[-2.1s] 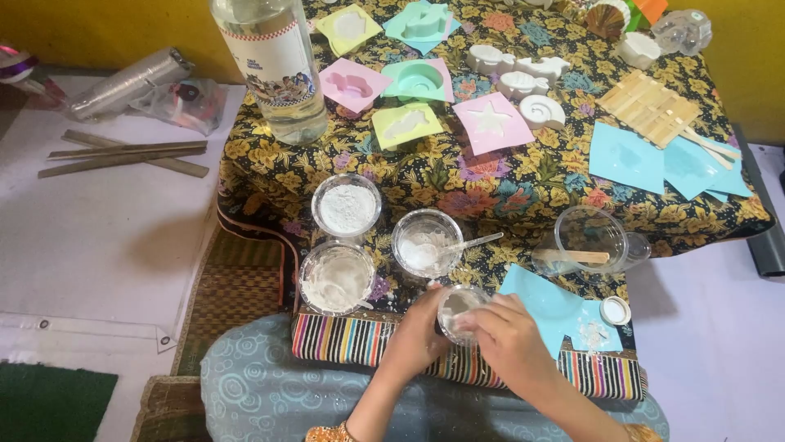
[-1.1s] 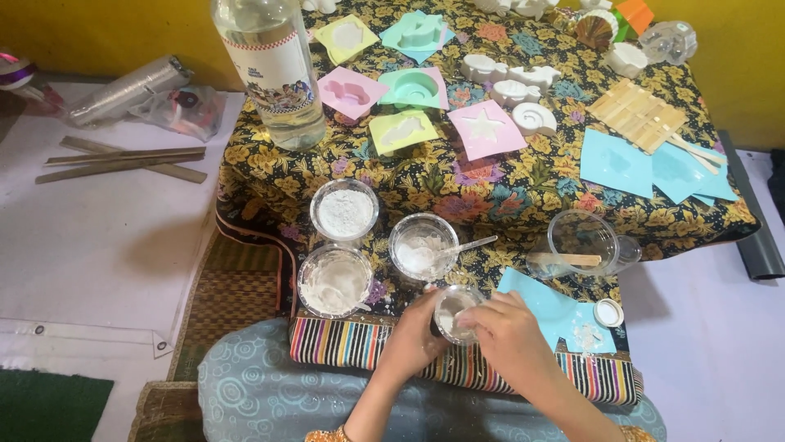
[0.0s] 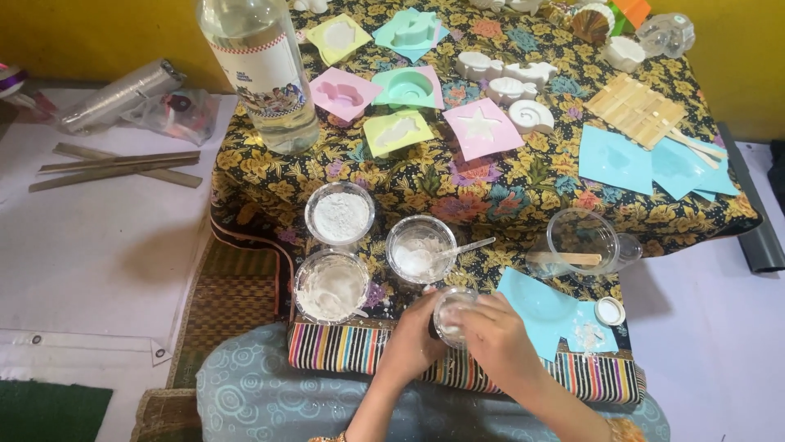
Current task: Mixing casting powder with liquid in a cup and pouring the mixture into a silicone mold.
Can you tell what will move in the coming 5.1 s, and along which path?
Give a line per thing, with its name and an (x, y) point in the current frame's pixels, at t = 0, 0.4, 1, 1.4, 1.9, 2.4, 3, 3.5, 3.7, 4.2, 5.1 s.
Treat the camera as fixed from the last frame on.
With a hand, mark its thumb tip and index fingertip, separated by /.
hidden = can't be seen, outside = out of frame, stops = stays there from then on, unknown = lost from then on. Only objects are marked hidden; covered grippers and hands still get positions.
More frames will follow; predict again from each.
clear plastic spoon: (457, 250) (457, 250) (457, 250) (457, 250) (457, 250) (428, 255) (450, 244) (491, 287) (465, 330) (475, 328) (451, 249)
short white stirrer: (450, 327) hidden hidden hidden (459, 313) (456, 306) (456, 306) hidden hidden hidden (457, 316)
left hand: (440, 342)/(465, 297) (458, 341)/(461, 292) (454, 337)/(462, 292) (454, 338)/(459, 288) (463, 338)/(455, 290) (461, 329)/(431, 290) (458, 330)/(430, 289) (462, 329)/(440, 284) (460, 333)/(449, 295) (456, 333)/(448, 298) (452, 331)/(453, 297)
right hand: (456, 319)/(443, 318) (455, 314)/(453, 309) (460, 324)/(447, 324) (464, 311)/(452, 308) (472, 309)/(477, 271) (441, 264)/(432, 266) (492, 223)/(471, 239) (563, 273)/(536, 289) (494, 377)/(480, 368) (509, 376)/(500, 362) (471, 329)/(476, 314)

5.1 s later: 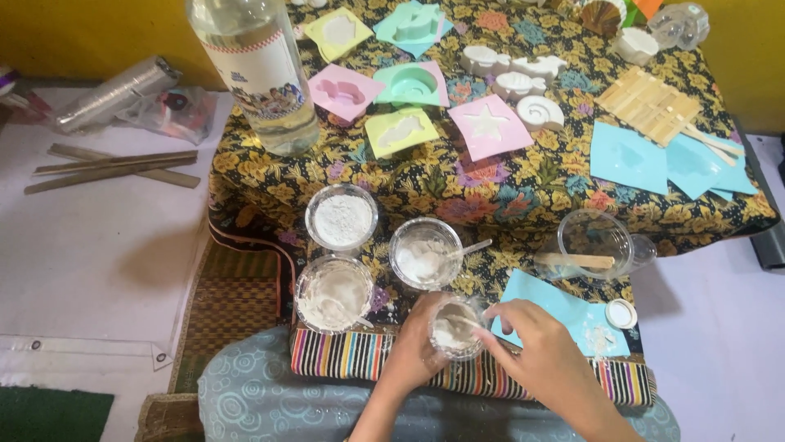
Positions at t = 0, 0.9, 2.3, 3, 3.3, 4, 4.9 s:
right hand: (479, 337)/(483, 320) (480, 323)/(468, 326) (480, 332)/(476, 347) (495, 330)/(491, 342) (478, 331)/(485, 347) (498, 323)/(497, 340) (489, 332)/(489, 346)

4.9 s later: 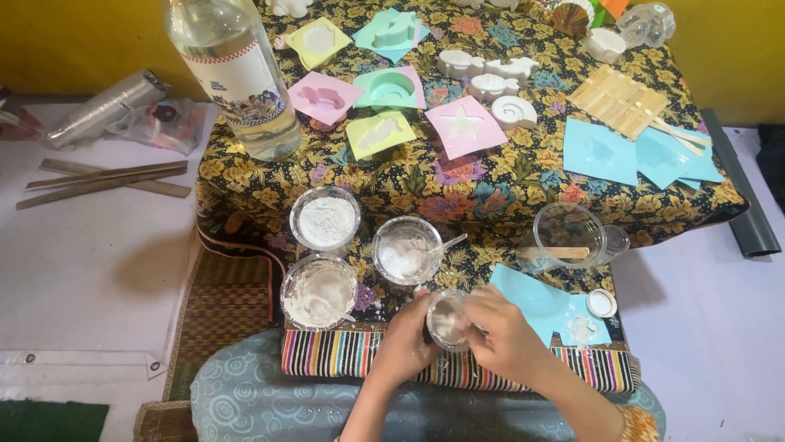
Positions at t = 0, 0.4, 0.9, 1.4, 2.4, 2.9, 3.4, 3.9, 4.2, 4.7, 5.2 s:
left hand: (451, 340)/(454, 299) (448, 341)/(450, 298) (447, 344)/(450, 297) (454, 343)/(452, 290) (446, 334)/(460, 313) (454, 343)/(452, 295) (451, 342)/(457, 296) (443, 340)/(454, 322) (436, 338)/(457, 318) (448, 344)/(456, 303) (449, 342)/(459, 300)
right hand: (471, 323)/(470, 337) (478, 321)/(473, 333) (481, 312)/(474, 323) (480, 317)/(474, 331) (468, 319)/(463, 336) (477, 305)/(469, 314) (477, 328)/(475, 336) (466, 317)/(459, 329) (465, 316)/(456, 333) (463, 305)/(470, 319) (480, 330)/(477, 342)

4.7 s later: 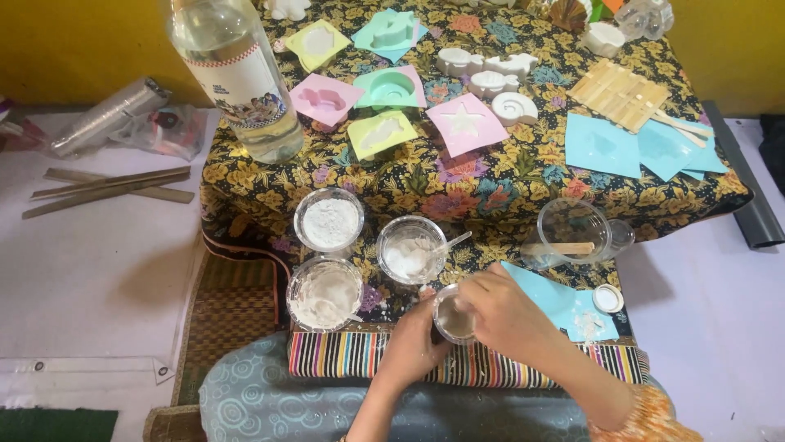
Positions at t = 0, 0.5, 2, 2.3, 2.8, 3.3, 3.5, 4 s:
small clear mixing cup: (454, 314) (451, 312) (452, 313) (453, 316) (462, 316) (459, 333) (450, 334) (457, 325)
short white stirrer: hidden (452, 322) (459, 318) (449, 319) (476, 314) (467, 324) (460, 320) (463, 329)
left hand: (453, 340)/(460, 298) (454, 337)/(463, 295) (457, 338)/(462, 293) (459, 337)/(457, 300) (450, 328)/(447, 308) (461, 344)/(454, 313) (471, 358)/(460, 306) (429, 302)/(444, 295)
right hand: (467, 300)/(474, 314) (485, 325)/(482, 336) (473, 321)/(468, 331) (478, 310)/(462, 308) (551, 328)/(520, 331) (488, 332)/(492, 332) (486, 321)/(491, 336) (490, 346)/(501, 347)

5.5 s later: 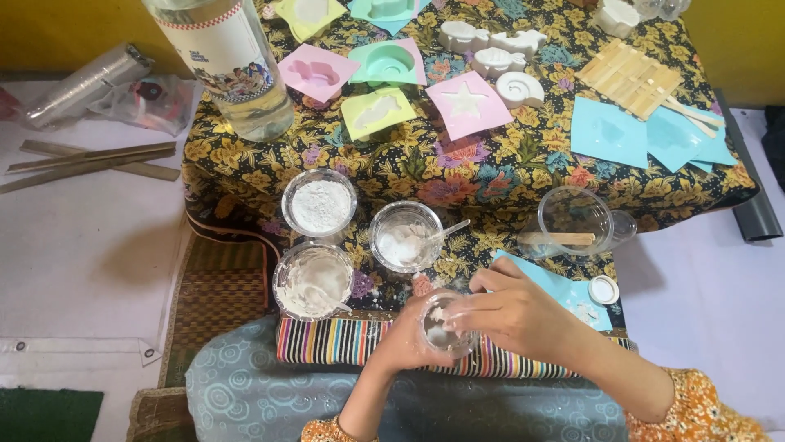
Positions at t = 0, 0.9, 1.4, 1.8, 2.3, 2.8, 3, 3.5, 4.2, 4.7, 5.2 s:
short white stirrer: (442, 317) (448, 329) (450, 328) (458, 322) (448, 325) (443, 326) (445, 330) (444, 320) (448, 320) (460, 315) (453, 327)
left hand: (467, 354)/(472, 304) (471, 354)/(468, 308) (469, 346)/(457, 294) (471, 342)/(460, 291) (468, 345)/(460, 291) (463, 341)/(459, 292) (463, 334)/(459, 291) (468, 336)/(462, 292) (464, 335)/(457, 289) (457, 328)/(459, 288) (453, 317)/(459, 287)
right hand: (463, 313)/(457, 328) (461, 313)/(443, 327) (471, 313)/(459, 331) (495, 306)/(475, 327) (458, 318)/(443, 332) (456, 314)/(443, 334) (457, 322)/(447, 340) (457, 306)/(450, 318) (463, 312)/(448, 317) (483, 313)/(473, 320) (457, 340)/(453, 330)

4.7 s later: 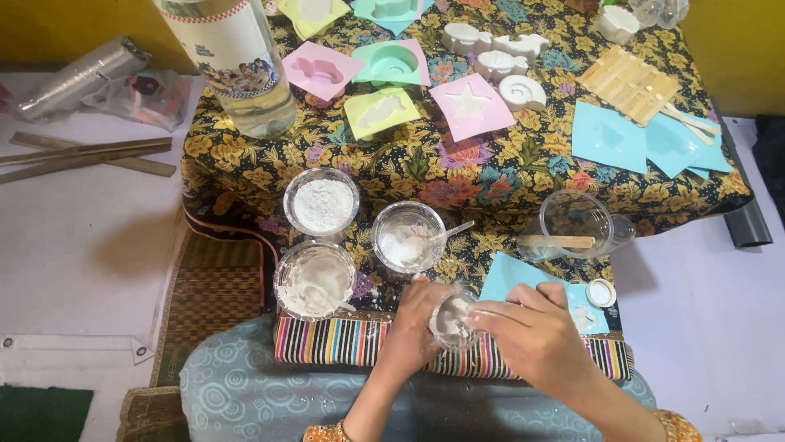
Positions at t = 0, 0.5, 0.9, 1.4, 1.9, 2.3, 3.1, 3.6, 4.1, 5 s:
small clear mixing cup: (454, 320) (453, 317) (449, 323) (443, 305) (446, 304) (448, 305) (452, 315) (444, 322) (448, 319) (452, 327)
short white stirrer: (461, 317) (453, 329) (444, 323) (435, 315) (442, 309) (445, 307) (450, 316) (447, 312) (450, 315) (455, 321)
left hand: (456, 330)/(460, 291) (453, 319)/(459, 289) (464, 346)/(455, 293) (457, 321)/(456, 287) (464, 328)/(460, 287) (460, 323)/(459, 285) (465, 330)/(466, 296) (460, 322)/(459, 301) (462, 328)/(465, 304) (447, 327)/(460, 302)
right hand: (484, 316)/(474, 322) (457, 342)/(453, 332) (461, 324)/(445, 339) (463, 318)/(445, 324) (442, 304)/(438, 296) (470, 308)/(458, 314) (469, 315)/(457, 321) (467, 311)/(450, 313) (451, 320)/(436, 329) (466, 323)/(458, 324)

